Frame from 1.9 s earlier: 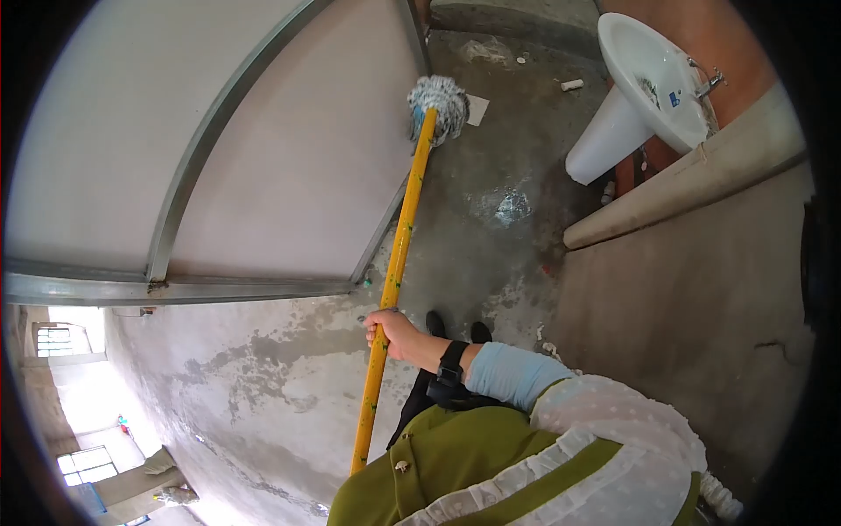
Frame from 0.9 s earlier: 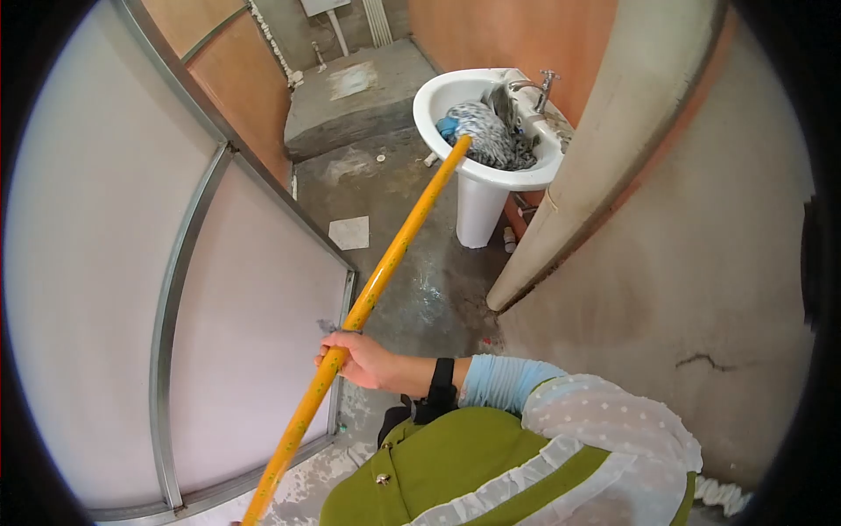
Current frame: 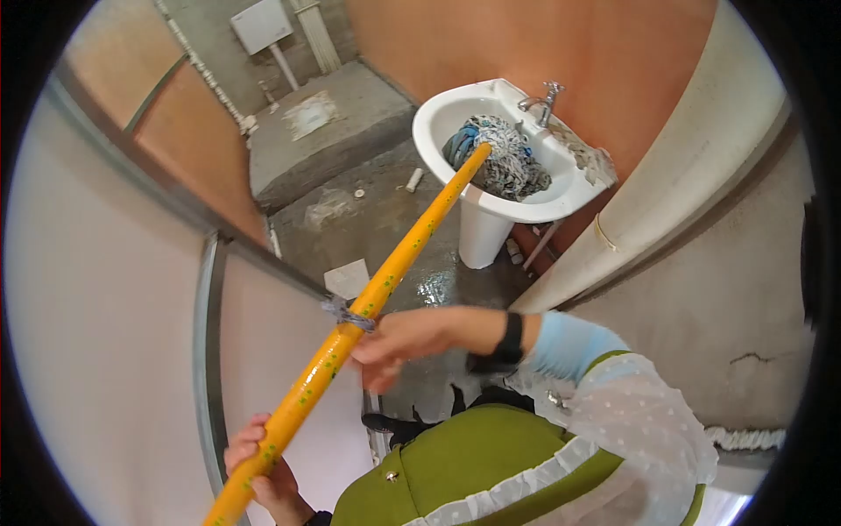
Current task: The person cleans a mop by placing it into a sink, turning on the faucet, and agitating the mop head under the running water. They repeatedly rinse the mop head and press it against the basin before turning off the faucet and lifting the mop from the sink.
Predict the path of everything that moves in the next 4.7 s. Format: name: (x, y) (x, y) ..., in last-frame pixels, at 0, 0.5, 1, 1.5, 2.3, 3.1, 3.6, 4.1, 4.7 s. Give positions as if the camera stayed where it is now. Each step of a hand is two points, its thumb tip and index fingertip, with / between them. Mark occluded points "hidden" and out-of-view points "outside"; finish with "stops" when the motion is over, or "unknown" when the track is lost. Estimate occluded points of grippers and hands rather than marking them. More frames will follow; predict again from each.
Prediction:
yellow-handled string mop: (384, 283) (422, 243) (420, 269) (419, 240) (435, 222) (500, 253) (526, 266) (409, 335) (382, 307)
left hand: (255, 481)/(246, 441) (299, 468)/(279, 432) (310, 471)/(286, 442) (296, 441)/(276, 414) unknown
right hand: (363, 346)/(366, 362) (534, 86)/(545, 88) (543, 82)/(545, 83) (537, 92)/(540, 88) (420, 218)/(435, 206) (454, 219)/(468, 212) (475, 225)/(486, 223) (438, 239)/(442, 231) (413, 258)/(417, 252)

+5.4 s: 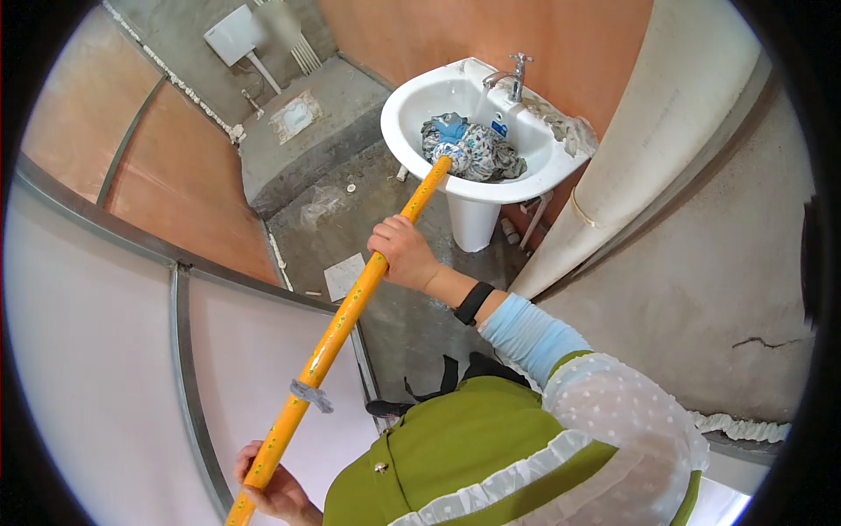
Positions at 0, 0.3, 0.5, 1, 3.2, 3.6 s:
yellow-handled string mop: (356, 300) (359, 284) (372, 247) (369, 195) (372, 235) (380, 243)
left hand: (245, 492)/(247, 464) outside (173, 490)/(162, 478) (46, 390)/(84, 367) unknown
right hand: (378, 259)/(379, 252) (390, 237)/(395, 227) (412, 207)/(418, 196) (390, 194)/(401, 182) (394, 215)/(396, 202) (405, 217)/(406, 203)

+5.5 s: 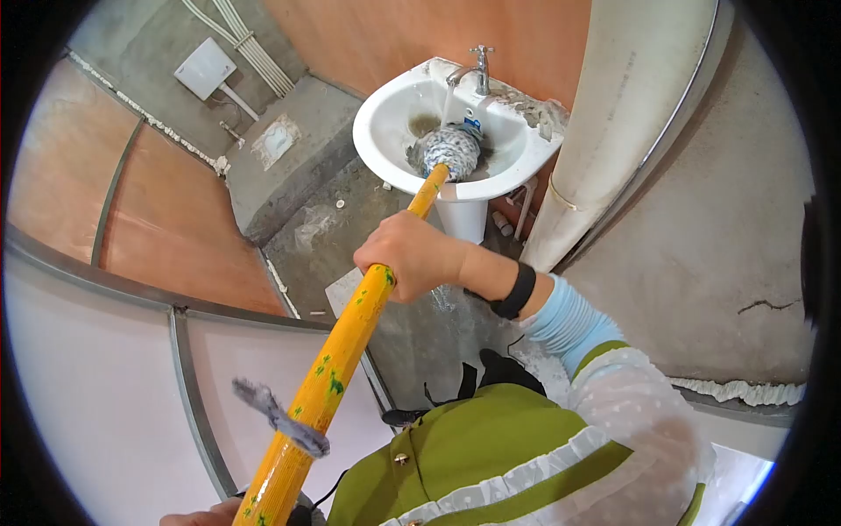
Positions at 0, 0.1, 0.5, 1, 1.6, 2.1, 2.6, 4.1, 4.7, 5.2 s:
yellow-handled string mop: hidden hidden (314, 286) (332, 302) (321, 280) (335, 294) (326, 306) (340, 297) (323, 332) (302, 342)

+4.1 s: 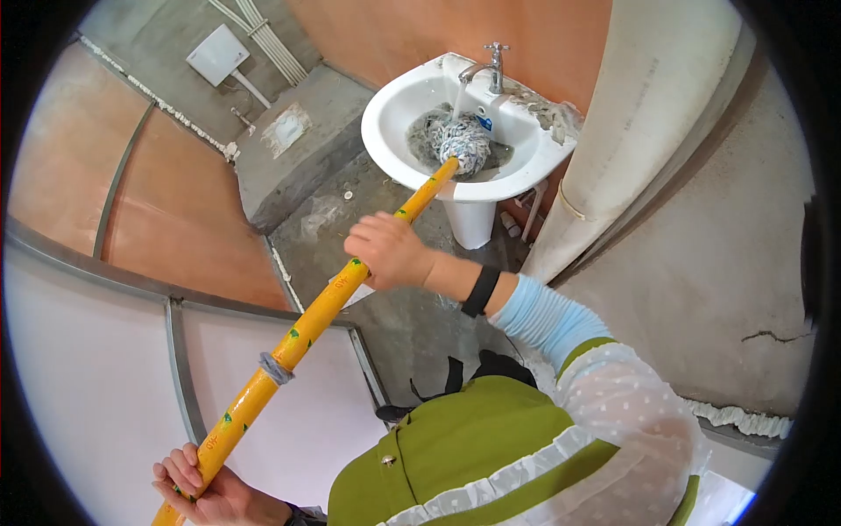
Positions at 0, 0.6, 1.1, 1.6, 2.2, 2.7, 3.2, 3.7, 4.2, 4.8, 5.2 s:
yellow-handled string mop: (331, 299) (315, 331) (296, 339) (318, 301) (337, 312) (344, 333) (359, 334) (359, 341) (366, 367) stops
white metal-framed door: (188, 408) (188, 408) (188, 408) (188, 408) (188, 408) (188, 408) (188, 408) (188, 408) (188, 408) (205, 432) (196, 430)
left hand: (160, 482)/(171, 482) (191, 467)/(199, 446) (214, 438)/(234, 423) (273, 399)/(250, 382) (298, 444)/(290, 438) (309, 458)/(304, 452) (346, 443)/(339, 431) (341, 453)/(338, 445) (281, 425)/(268, 404) (201, 395)/(187, 373) (181, 397)/(173, 379)
right hand: (360, 276)/(360, 260) (364, 275)/(357, 264) (356, 272)/(345, 265) (359, 271)/(350, 267) (363, 290)/(359, 283) (361, 314)/(357, 303) (380, 312)/(376, 307) (382, 323)/(369, 315) (369, 315)/(359, 312) (370, 306)/(361, 305) (373, 309)/(360, 304)

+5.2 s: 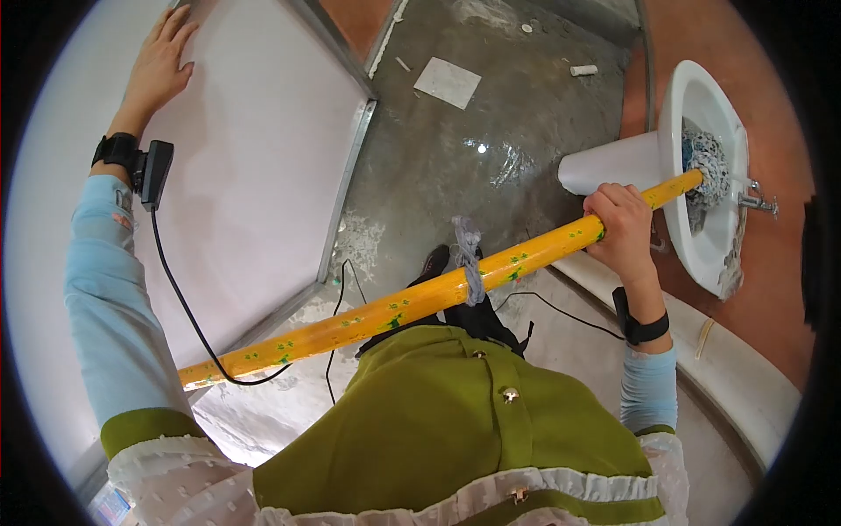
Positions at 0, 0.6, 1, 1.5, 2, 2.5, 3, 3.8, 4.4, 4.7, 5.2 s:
yellow-handled string mop: (513, 263) (518, 250) (551, 234) (588, 242) (557, 266) (530, 247) (525, 205) (558, 218) (556, 206) (566, 202) (565, 199)
white metal-framed door: (164, 131) (140, 121) (125, 115) (125, 107) (116, 102) (130, 211) (132, 206) (112, 360) stops
left hand: (182, 55)/(195, 21) (165, 61)/(176, 36) (169, 67)/(176, 41) (171, 71)/(176, 44) (169, 77)/(175, 52) (177, 70)/(182, 47) (181, 61)/(181, 40) (345, 282)/(349, 267) (360, 240)/(379, 236) (373, 218)/(388, 218) (402, 241)/(424, 221)
right hand: (590, 225)/(598, 215) (593, 225)/(605, 213) (590, 229)/(603, 221) (613, 240)/(625, 236) (583, 265)/(594, 257) (608, 238)/(613, 229) (608, 205)/(610, 197) (601, 204)/(607, 195) (601, 206)/(605, 196) (599, 215)/(606, 200) (592, 199)/(597, 183)

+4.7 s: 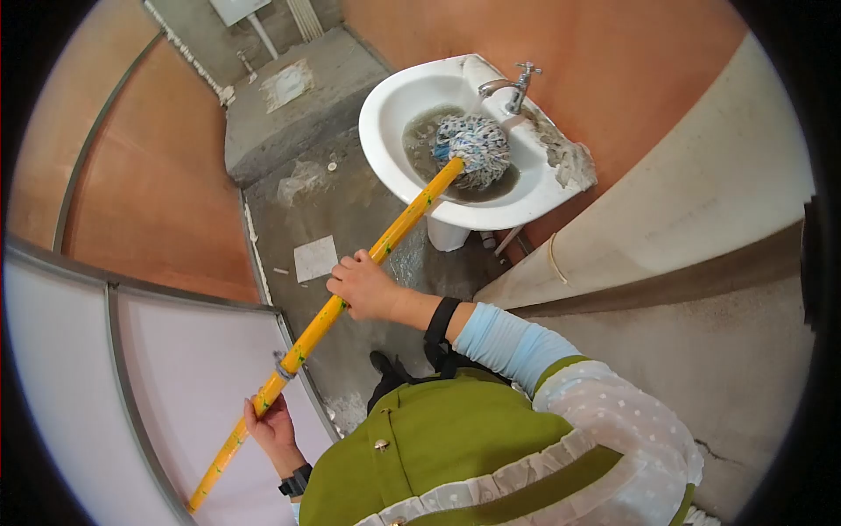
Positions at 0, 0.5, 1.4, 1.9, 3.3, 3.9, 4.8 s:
yellow-handled string mop: (326, 317) (315, 319) (253, 318) (282, 259) (348, 251) (348, 262) (377, 270)
left hand: (245, 400)/(252, 396) (249, 404)/(255, 389) (160, 437)/(167, 438) (109, 437)/(111, 416) (198, 466)/(197, 434) (220, 476)/(225, 427) (303, 505)/(275, 474)
right hand: (350, 303)/(341, 292) (348, 295)/(338, 285) (299, 278)/(294, 263) (321, 240)/(317, 228) (374, 234)/(372, 217) (368, 227)/(375, 213) (383, 248)/(383, 234)

